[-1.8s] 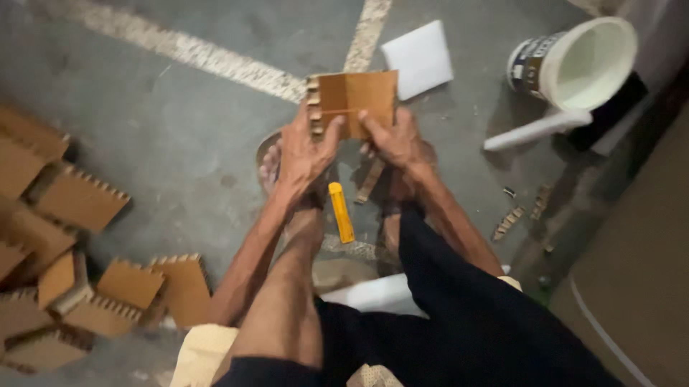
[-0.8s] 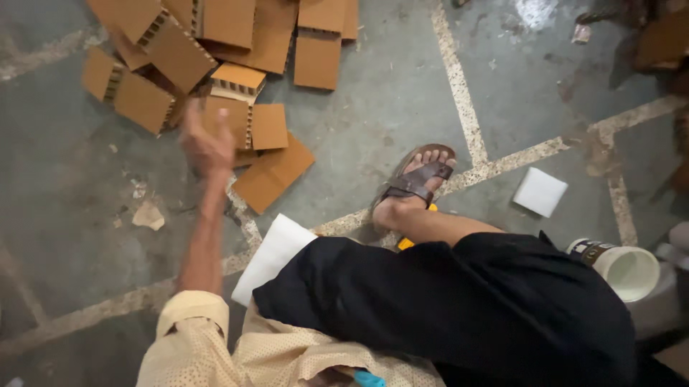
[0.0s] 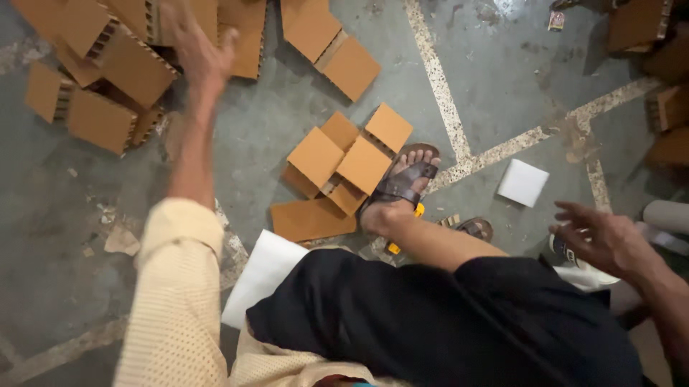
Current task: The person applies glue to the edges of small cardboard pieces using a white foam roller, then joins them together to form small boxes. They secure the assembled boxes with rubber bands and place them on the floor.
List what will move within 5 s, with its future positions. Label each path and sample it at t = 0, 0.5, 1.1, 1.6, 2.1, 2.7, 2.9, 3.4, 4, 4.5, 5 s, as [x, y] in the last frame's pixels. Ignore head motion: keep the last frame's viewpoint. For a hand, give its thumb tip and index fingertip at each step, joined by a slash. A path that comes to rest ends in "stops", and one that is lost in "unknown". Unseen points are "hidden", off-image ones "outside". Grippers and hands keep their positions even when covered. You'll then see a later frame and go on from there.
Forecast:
white foam glue applicator: [535, 274] [535, 274] [535, 274] [535, 274] [535, 274] [535, 274] [535, 274] [535, 274] [535, 274] [535, 274] [562, 342]
hinged honeycomb cardboard piece: [332, 48] [332, 48] [332, 48] [332, 48] [332, 48] [332, 48] [332, 48] [332, 48] [471, 104] [634, 177] [596, 200]
hinged honeycomb cardboard piece: hidden [225, 63] [187, 166] stops
hinged honeycomb cardboard piece: hidden hidden [261, 6] [268, 1] [321, 89] [321, 89] [321, 89] [321, 89] hidden hidden hidden
hinged honeycomb cardboard piece: hidden hidden hidden hidden [312, 25] [313, 28] [304, 60] [301, 98] [309, 137] stops
left hand: [236, 30]/outside [246, 59]/[215, 13] [276, 16]/outside [269, 36]/outside [266, 153]/[254, 119] [330, 52]/outside [305, 107]/[285, 50] [331, 115]/[315, 65] [399, 98]/[412, 61] [437, 144]/[436, 130] [443, 143]/[444, 139]
right hand: [556, 231]/[561, 207] [556, 260]/[558, 244] [551, 264]/[555, 251] [548, 267]/[550, 252] [546, 269]/[548, 254] [541, 274]/[544, 260] [538, 274]/[542, 261] [541, 273]/[542, 257] [516, 277]/[517, 257] [510, 315]/[514, 316] [524, 335]/[542, 329]

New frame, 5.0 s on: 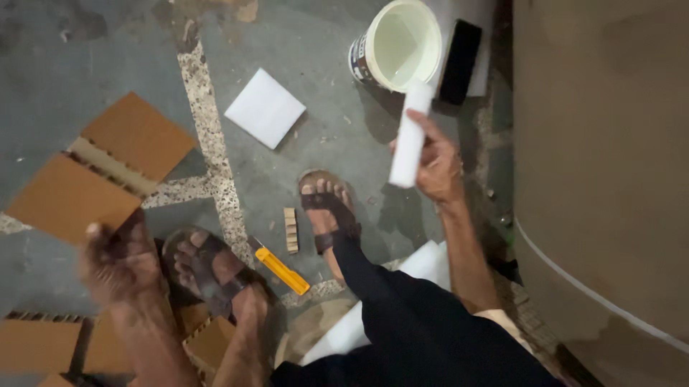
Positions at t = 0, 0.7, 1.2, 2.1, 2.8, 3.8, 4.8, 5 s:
white foam glue applicator: [411, 133] [404, 34] [436, 45] [314, 195] [304, 177] [285, 226] [282, 194] [249, 185]
hinged honeycomb cardboard piece: [108, 170] [176, 185] [202, 188] [214, 173] [226, 190] [212, 181] [219, 183] [217, 186]
left hand: [93, 229]/[94, 214] [131, 237]/[117, 225] [169, 218]/[170, 197] [219, 238]/[214, 216] [229, 245]/[229, 226] [219, 218]/[217, 202] [221, 220]/[213, 209] [217, 220]/[207, 209]
right hand: [402, 146]/[407, 115] [389, 51]/[402, 23] [454, 34]/[452, 40] [287, 195]/[284, 176] [272, 181]/[264, 168] [255, 214]/[252, 201] [240, 192]/[238, 178] [212, 188]/[207, 174]

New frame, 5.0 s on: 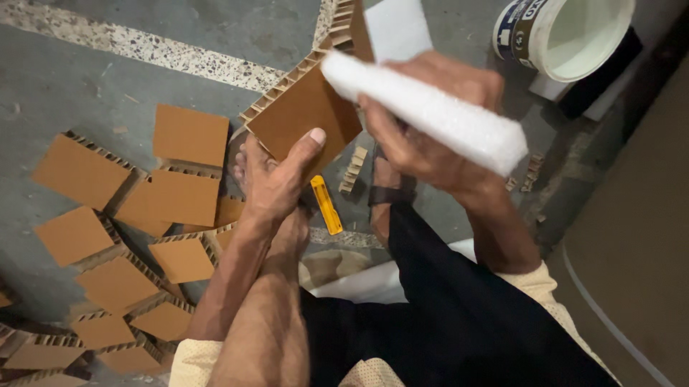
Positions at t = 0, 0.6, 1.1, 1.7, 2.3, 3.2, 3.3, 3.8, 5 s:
white foam glue applicator: [424, 111] [589, 105] [608, 4] [602, 2] [621, 24] [539, 79] [425, 93] [322, 92] [269, 61]
hinged honeycomb cardboard piece: [312, 97] [207, 18] hidden hidden hidden hidden hidden hidden hidden
hinged honeycomb cardboard piece: [188, 166] [188, 166] [189, 162] [191, 172] [186, 154] [234, 106] [232, 106] [220, 110] [239, 130]
left hand: [317, 132]/[304, 117] [205, 142]/[122, 122] [212, 170]/[159, 160] [196, 208]/[153, 176] [171, 185]/[151, 150] [214, 128]/[220, 106] [211, 130]/[215, 106] [211, 140]/[214, 114] [237, 158]/[237, 133]
right hand: [365, 96]/[379, 78] [537, 99]/[562, 91] [587, 25]/[590, 11] [592, 15]/[592, 7] [671, 56]/[662, 48] [554, 100]/[535, 104] [420, 105]/[418, 108] [300, 111]/[304, 105] [250, 85]/[256, 70]

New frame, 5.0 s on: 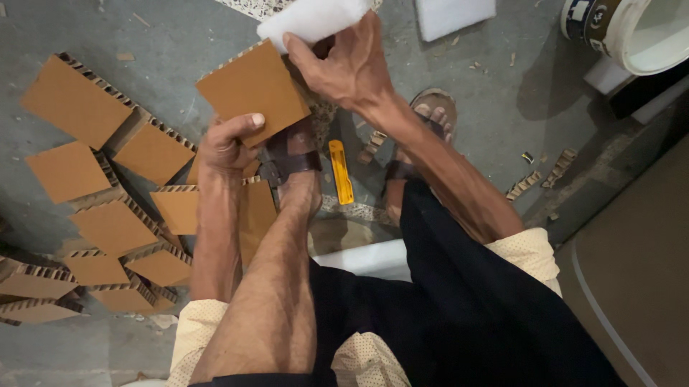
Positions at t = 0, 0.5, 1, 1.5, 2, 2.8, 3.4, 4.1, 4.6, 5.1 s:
white foam glue applicator: [315, 16] [387, 23] [443, 28] [455, 47] [486, 37] outside outside outside [376, 21] outside
hinged honeycomb cardboard piece: [262, 88] [281, 59] [319, 39] [317, 15] [346, 9] [322, 27] [324, 24] [327, 25] [333, 23] [321, 29]
left hand: [255, 119]/[260, 91] [242, 77]/[172, 39] [290, 13]/outside [258, 16]/outside [374, 34]/outside [316, 68]/outside [320, 65]/outside [319, 70]/outside stops
right hand: [289, 40]/[298, 24] [347, 38]/[356, 32] [401, 34]/[403, 32] [420, 53]/[421, 48] [454, 41]/[452, 37] [335, 6]/outside outside/[351, 1] [346, 7]/outside [359, 33]/[371, 22] outside

